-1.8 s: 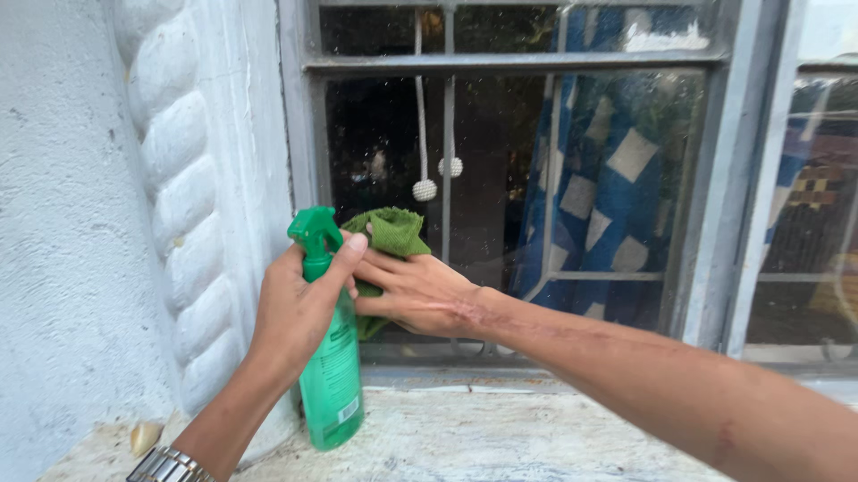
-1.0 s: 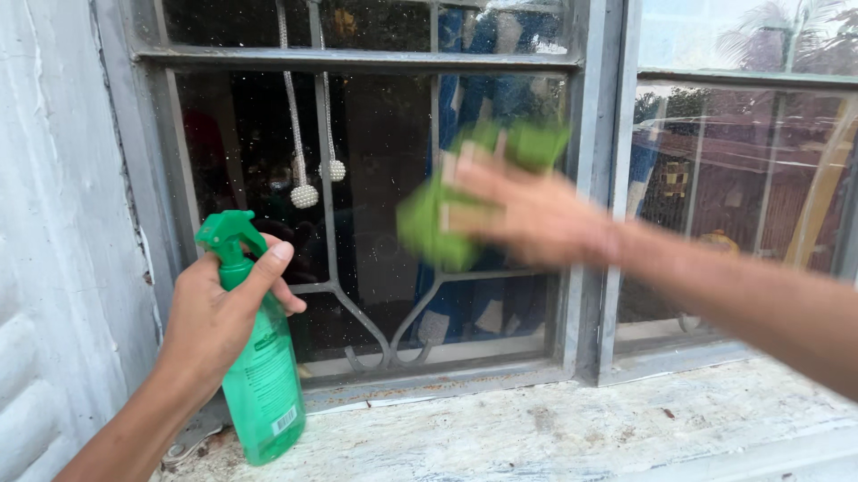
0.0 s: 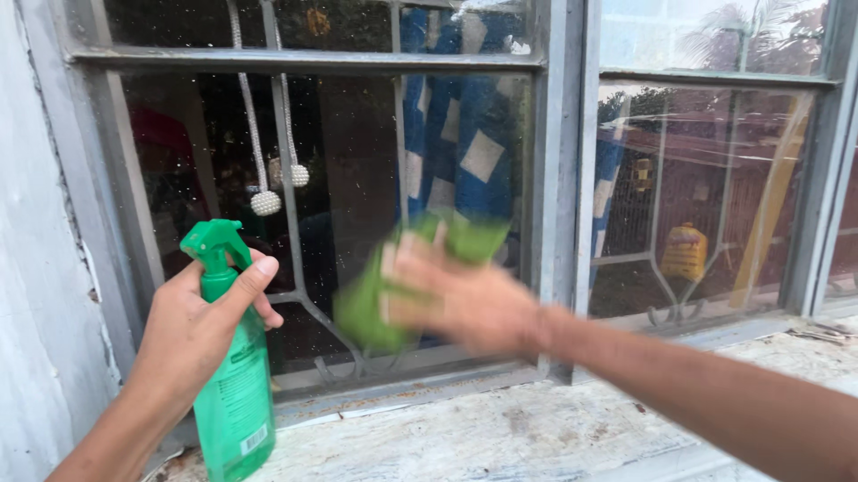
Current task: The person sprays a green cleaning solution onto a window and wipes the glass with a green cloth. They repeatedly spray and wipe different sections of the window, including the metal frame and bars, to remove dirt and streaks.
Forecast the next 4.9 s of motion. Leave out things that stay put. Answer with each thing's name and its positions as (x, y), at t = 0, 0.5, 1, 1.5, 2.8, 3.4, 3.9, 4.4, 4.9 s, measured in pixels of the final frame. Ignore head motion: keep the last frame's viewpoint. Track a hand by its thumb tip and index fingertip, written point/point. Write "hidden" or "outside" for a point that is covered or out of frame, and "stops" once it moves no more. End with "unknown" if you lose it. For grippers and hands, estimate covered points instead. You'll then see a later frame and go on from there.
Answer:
green spray bottle: (232, 359) (221, 345) (227, 344) (408, 266) (691, 201) (638, 219) (722, 294) (684, 288) (602, 302)
green cleaning cloth: (409, 278) (446, 113) (467, 293) (694, 148) (765, 164) (785, 184) (797, 180) (812, 178) outside
left hand: (267, 263)/(267, 271) (246, 252)/(243, 283) (234, 256)/(244, 261) (450, 175)/(418, 178) (756, 113)/(707, 124) (687, 124)/(640, 126) (764, 200)/(728, 223) (722, 197)/(681, 197) (624, 225)/(586, 217)
right hand: (432, 312)/(381, 305) (449, 148)/(405, 123) (481, 323)/(447, 299) (730, 125)/(728, 104) (808, 132)/(785, 125) (842, 145)/(810, 142) (848, 142)/(816, 141) outside/(832, 137) outside

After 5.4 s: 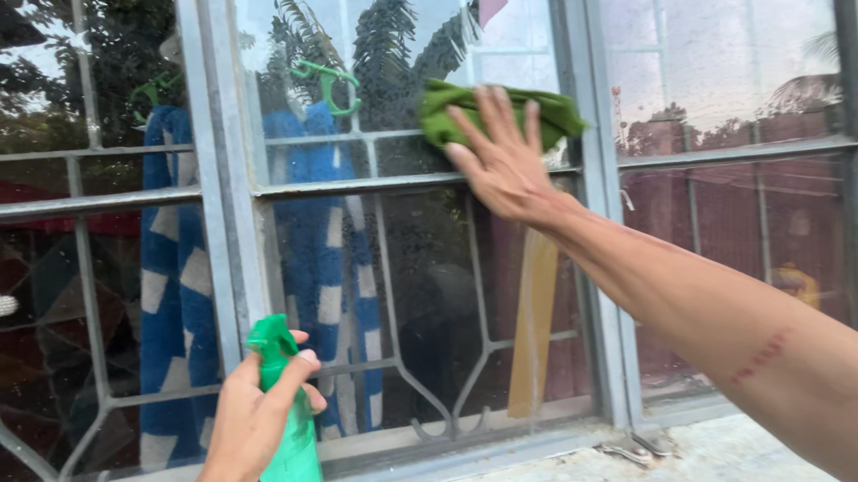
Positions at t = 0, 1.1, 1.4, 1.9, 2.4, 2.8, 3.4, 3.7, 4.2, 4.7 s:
green spray bottle: (288, 435) (296, 424) (295, 425) (297, 417) (296, 405) (295, 411) (298, 419) stops
green cleaning cloth: (496, 118) (433, 121) (309, 146) (477, 65) (438, 115) (310, 104) (531, 134) (410, 140) (376, 248) (518, 222)
right hand: (454, 148)/(459, 105) (407, 136)/(398, 99) (298, 179)/(271, 140) (439, 74)/(436, 35) (430, 143)/(410, 110) (295, 123)/(278, 89) (519, 150)/(505, 112) (391, 166)/(377, 127) (390, 287)/(348, 257) (515, 255)/(478, 222)

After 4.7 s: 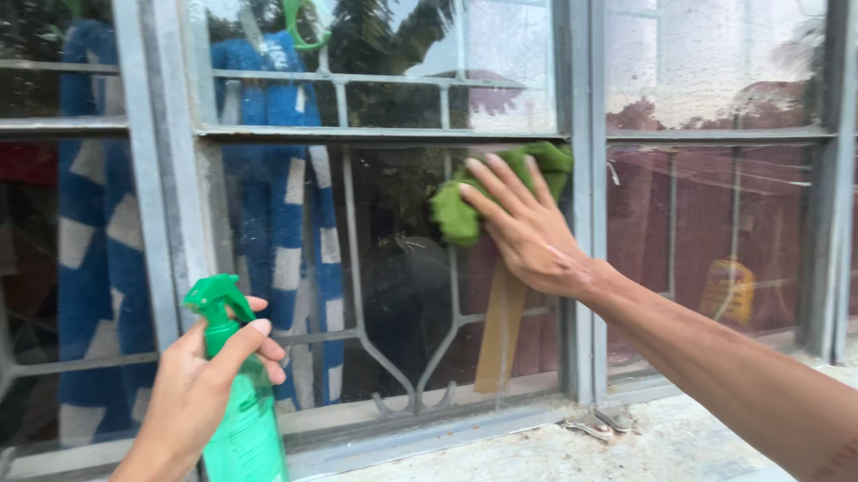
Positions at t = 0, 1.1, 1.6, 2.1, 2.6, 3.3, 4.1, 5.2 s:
green spray bottle: (239, 399) (243, 416) (238, 419) (235, 415) (212, 419) (205, 424) (206, 424) (208, 417)
green cleaning cloth: (499, 190) (446, 232) (403, 326) (383, 230) (456, 246) (421, 245) (449, 259) (271, 248)
left hand: (258, 331)/(266, 314) (265, 331)/(268, 314) (256, 332)/(260, 316) (255, 324)/(261, 315) (235, 320)/(241, 311) (231, 323)/(228, 302) (211, 316)/(224, 297) (211, 314)/(227, 297)
right hand: (493, 225)/(456, 187) (422, 271)/(415, 219) (392, 385)/(342, 354) (360, 286)/(332, 230) (461, 286)/(437, 232) (416, 280)/(393, 230) (433, 287)/(411, 239) (281, 290)/(248, 244)

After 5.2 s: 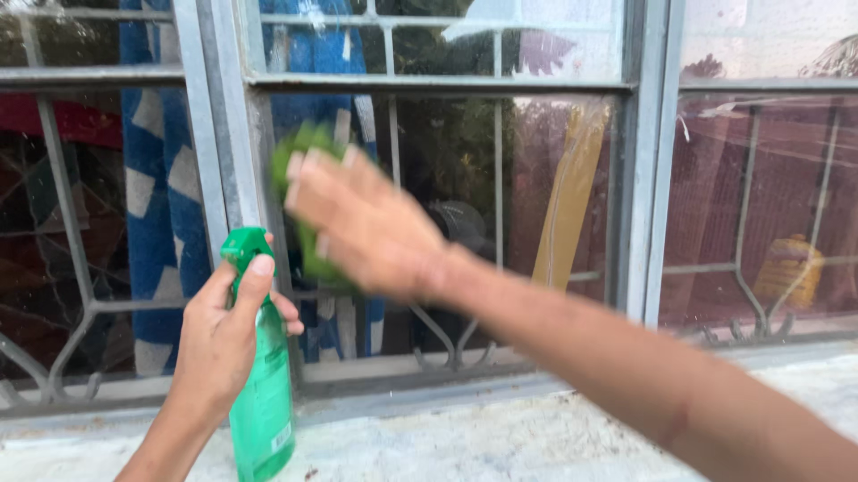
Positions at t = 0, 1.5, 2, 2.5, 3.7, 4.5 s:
green cleaning cloth: (319, 201) (429, 174) (460, 311) (366, 185) (427, 344) (325, 167)
left hand: (264, 260)/(278, 247) (261, 265)/(280, 272) (255, 263)/(271, 269) (264, 264)/(274, 256) (263, 269)/(281, 276) (264, 271)/(280, 275)
right hand: (328, 243)/(298, 195) (413, 194)/(398, 139) (482, 349)/(449, 319) (363, 212)/(343, 165) (436, 385)/(396, 346) (309, 189)/(276, 122)

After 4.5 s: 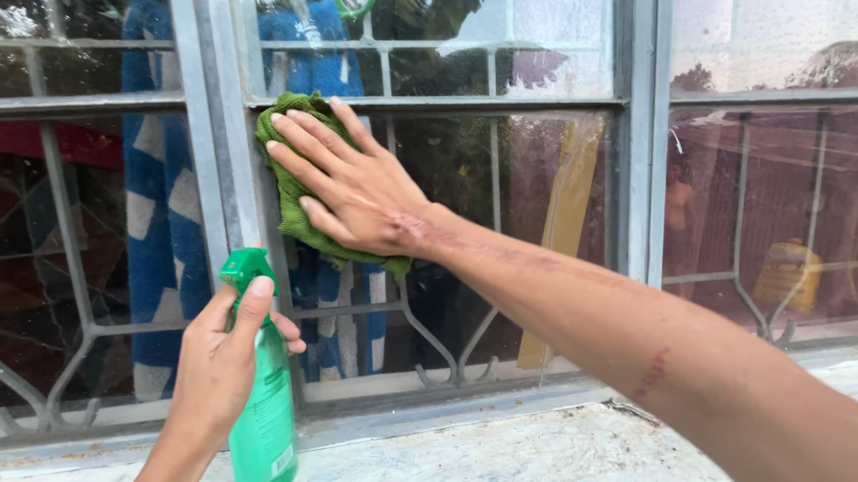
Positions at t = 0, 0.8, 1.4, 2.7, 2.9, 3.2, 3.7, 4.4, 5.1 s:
green spray bottle: (261, 375) (266, 376) (267, 378) (261, 374) (235, 376) (228, 360) (373, 345) (547, 322) (666, 287)
green cleaning cloth: (322, 181) (573, 234) (554, 342) (488, 310) (543, 301) (587, 290) (668, 295) (729, 269) (777, 268)
left hand: (261, 285)/(278, 288) (266, 278)/(280, 297) (268, 276)/(284, 294) (260, 280)/(270, 292) (242, 284)/(239, 268) (254, 288)/(243, 282) (398, 270)/(397, 278) (577, 245)/(562, 253) (705, 201)/(670, 229)
right hand: (305, 203)/(272, 139) (573, 249)/(563, 193) (563, 382)/(528, 349) (501, 344)/(463, 322) (557, 324)/(522, 311) (591, 309)/(559, 286) (669, 298)/(637, 261) (740, 259)/(710, 228) (787, 260)/(764, 226)

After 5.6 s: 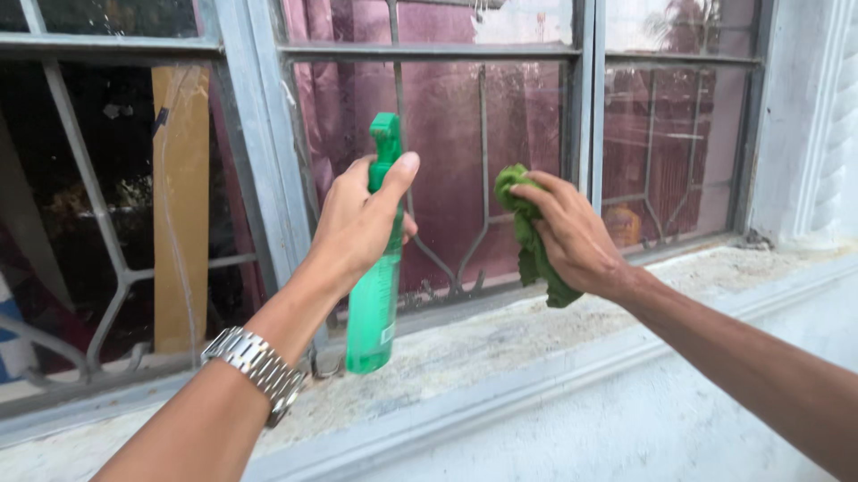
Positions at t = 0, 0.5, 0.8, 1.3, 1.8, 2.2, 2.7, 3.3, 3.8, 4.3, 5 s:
green spray bottle: (378, 254) (397, 254) (408, 253) (394, 279) (404, 284) (398, 284) (415, 276) (402, 271) (392, 273) stops
green cleaning cloth: (532, 234) (557, 214) (574, 152) (513, 115) (400, 127) (570, 138) (412, 164) (430, 99) (560, 141) (505, 252) (409, 247)
left hand: (411, 161)/(404, 184) (425, 154)/(412, 179) (422, 165)/(409, 191) (384, 194)/(378, 207) (401, 204)/(392, 208) (399, 204)/(382, 203) (417, 201)/(405, 210) (401, 201)/(395, 209) (392, 204)/(387, 213) (399, 208)/(387, 210) (395, 205)/(384, 201)
right hand: (542, 223)/(517, 192) (567, 195)/(550, 162) (581, 142)/(588, 98) (501, 130)/(514, 70) (395, 165)/(374, 104) (553, 149)/(557, 96) (403, 203)/(378, 147) (411, 130)/(402, 64) (541, 156)/(537, 106) (506, 280)/(476, 252) (408, 280)/(383, 250)

